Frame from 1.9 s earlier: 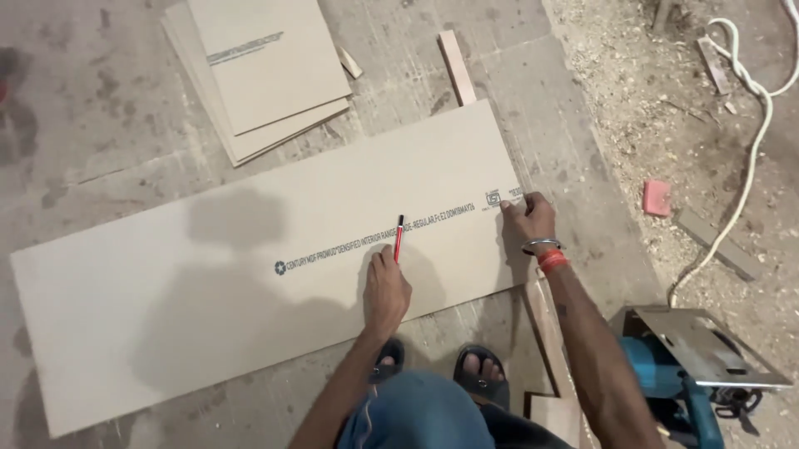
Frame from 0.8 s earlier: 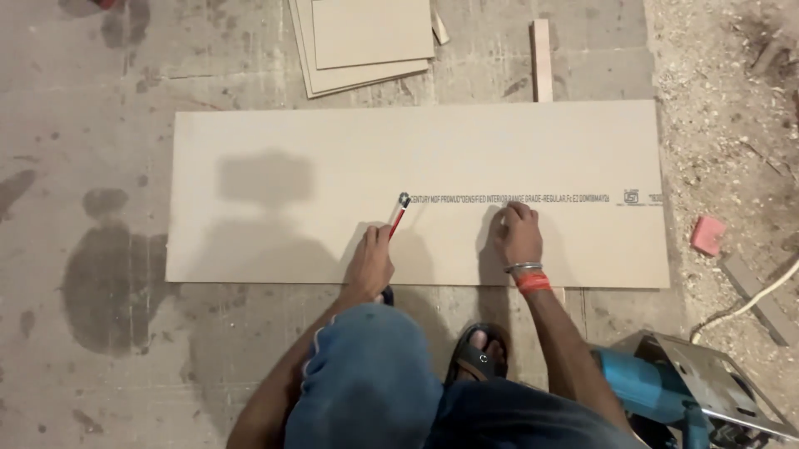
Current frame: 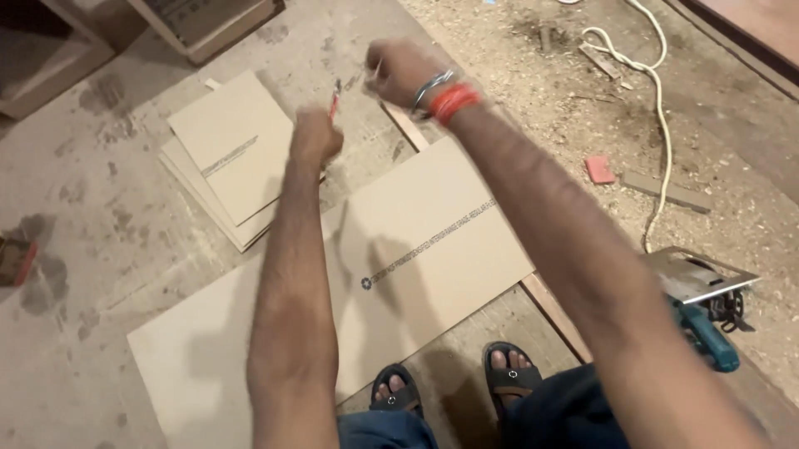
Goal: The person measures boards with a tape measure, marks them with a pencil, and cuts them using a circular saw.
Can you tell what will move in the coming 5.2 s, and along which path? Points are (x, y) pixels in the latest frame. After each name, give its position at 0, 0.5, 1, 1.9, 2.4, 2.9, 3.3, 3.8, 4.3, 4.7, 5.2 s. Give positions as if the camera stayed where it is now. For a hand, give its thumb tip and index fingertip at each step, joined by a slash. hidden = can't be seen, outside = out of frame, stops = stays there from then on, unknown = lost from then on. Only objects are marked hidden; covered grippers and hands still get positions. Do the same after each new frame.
red pencil: (333, 106) (293, 200) (343, 178) (385, 163) (376, 142) (388, 130) (384, 140) (415, 120) hidden hidden hidden
left hand: (332, 129)/(326, 125) (280, 212)/(278, 210) (326, 193)/(328, 190) (370, 179)/(366, 176) (378, 165)/(372, 167) (378, 165)/(376, 167) (375, 174)/(367, 170) (357, 174)/(353, 168) (352, 176)/(344, 167) stops
right hand: (368, 86)/(373, 69) (434, 139)/(436, 122) (429, 158)/(430, 145) (407, 154)/(403, 154) (380, 128)/(380, 126) (377, 139)/(382, 149) (380, 141)/(382, 148) (408, 130)/(410, 138) (451, 139)/(453, 134) (441, 142)/(442, 140) (444, 143)/(445, 138)

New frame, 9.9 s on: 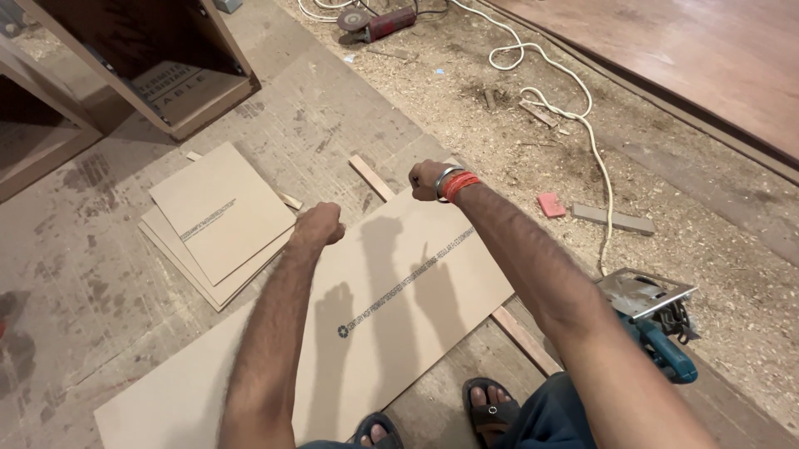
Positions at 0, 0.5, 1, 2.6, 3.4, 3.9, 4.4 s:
red pencil: hidden hidden (424, 159) outside outside hidden hidden
orange and white tape measure: hidden (444, 102) (444, 102) outside outside outside (415, 351)
left hand: (342, 227)/(334, 219) (346, 228)/(339, 221) (392, 216)/(381, 194) (402, 216)/(390, 201) unknown
right hand: (419, 193)/(419, 190) (414, 191)/(416, 190) (413, 171)/(418, 169) outside outside outside (424, 351)/(411, 390)

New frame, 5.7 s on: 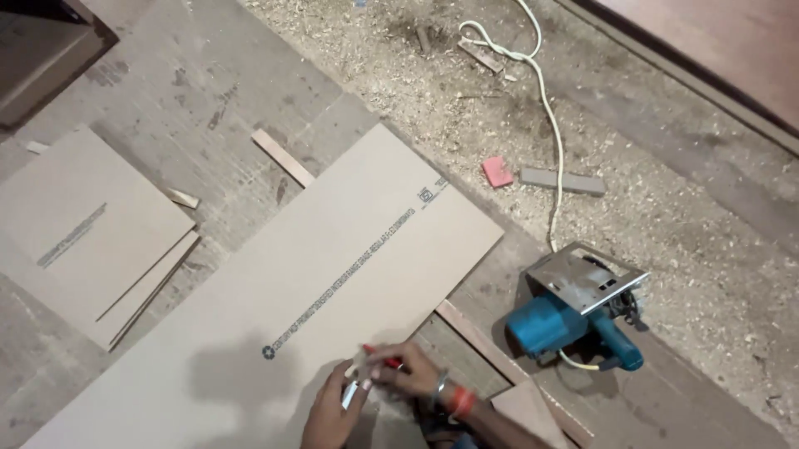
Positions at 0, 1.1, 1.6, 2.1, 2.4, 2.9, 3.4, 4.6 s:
red pencil: (387, 360) (494, 295) (517, 352) (478, 299) (472, 295) (463, 304) (466, 304) (485, 307)
orange and white tape measure: (351, 388) (362, 357) (363, 345) (342, 367) (346, 370) (349, 373) (349, 372) (346, 359)
left hand: (364, 384)/(348, 361) (373, 344)/(370, 345) (371, 336)/(367, 338) (352, 360)/(345, 356) (357, 362)/(348, 357) (361, 363)/(352, 359) (360, 366)/(353, 361) (357, 349)/(351, 345)
right hand: (374, 373)/(368, 365) (474, 291)/(477, 286) (506, 341)/(497, 331) (450, 294)/(449, 292) (440, 293)/(439, 290) (425, 302)/(424, 298) (424, 303)/(423, 299) (438, 307)/(441, 306)

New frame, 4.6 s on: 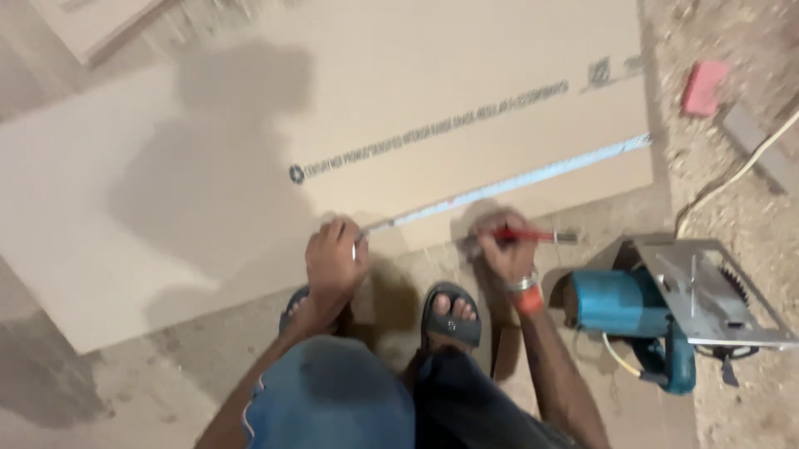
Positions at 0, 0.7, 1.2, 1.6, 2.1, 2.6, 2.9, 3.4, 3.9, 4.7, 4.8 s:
long printed MDF board: (308, 168) (308, 168) (308, 168) (308, 168) (308, 168) (308, 168) (308, 168) (308, 168) (305, 161) (348, 159) (348, 159)
red pencil: (531, 236) (534, 282) (524, 116) outside outside outside (434, 144) (389, 225) stops
orange and white tape measure: (347, 244) (256, 81) (261, 74) (267, 63) (266, 62) (265, 61) (255, 60) (274, 104) (255, 159) (230, 232) (237, 232)
wide reddish plywood strip: (516, 377) (516, 377) (516, 377) (516, 377) (516, 377) (516, 377) (516, 377) (516, 377) (516, 377) (516, 377) (509, 425)
left hand: (365, 237)/(358, 230) (279, 71)/(268, 73) (276, 55)/(264, 51) (281, 46)/(266, 44) (281, 44)/(266, 41) (280, 46)/(266, 46) (270, 50)/(261, 46) (317, 96)/(263, 48) (219, 254)/(170, 273) (252, 215)/(199, 198) (263, 192)/(210, 168)
right hand: (481, 228)/(486, 228) (497, 279)/(504, 279) (472, 113)/(472, 106) outside outside outside (404, 171)/(399, 151) (473, 224)/(492, 204) (543, 172)/(559, 170) (494, 379)/(527, 360) (510, 399)/(535, 382)

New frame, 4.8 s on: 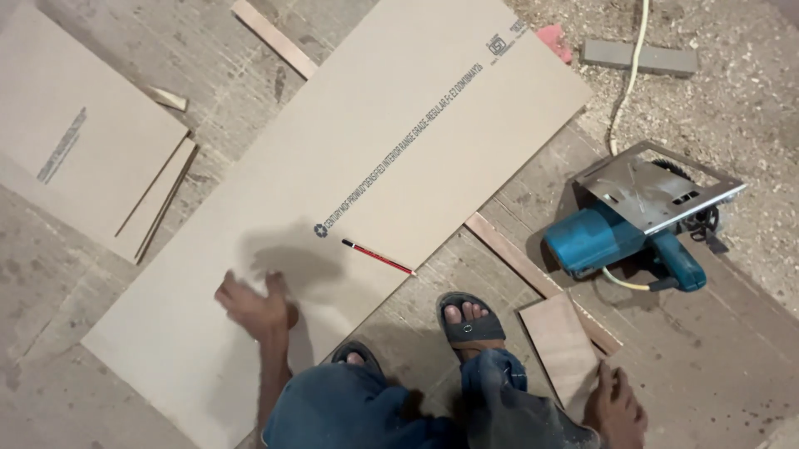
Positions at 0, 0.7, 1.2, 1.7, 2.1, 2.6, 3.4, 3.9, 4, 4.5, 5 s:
wide reddish plywood strip: (587, 399) (426, 218) (428, 203) (421, 191) (418, 188) (424, 192) (419, 190) (419, 188) (419, 188) (423, 184) (414, 162)
left hand: (275, 272)/(233, 271) (314, 149)/(327, 155) (381, 125)/(320, 103) (382, 125)/(327, 109) (379, 127)/(327, 112) (385, 129)/(337, 113) (384, 132)/(338, 113) (381, 132)/(337, 112) (381, 132)/(338, 111) (386, 129)/(344, 107) (388, 125)/(345, 97)
right hand: (588, 380)/(603, 352) (479, 299)/(504, 242) (440, 266)/(477, 218) (435, 241)/(466, 203) (435, 240)/(464, 202) (434, 243)/(462, 204) (434, 243)/(464, 206) (435, 246)/(463, 206) (435, 244)/(464, 205) (434, 244)/(462, 202) (435, 240)/(460, 200)

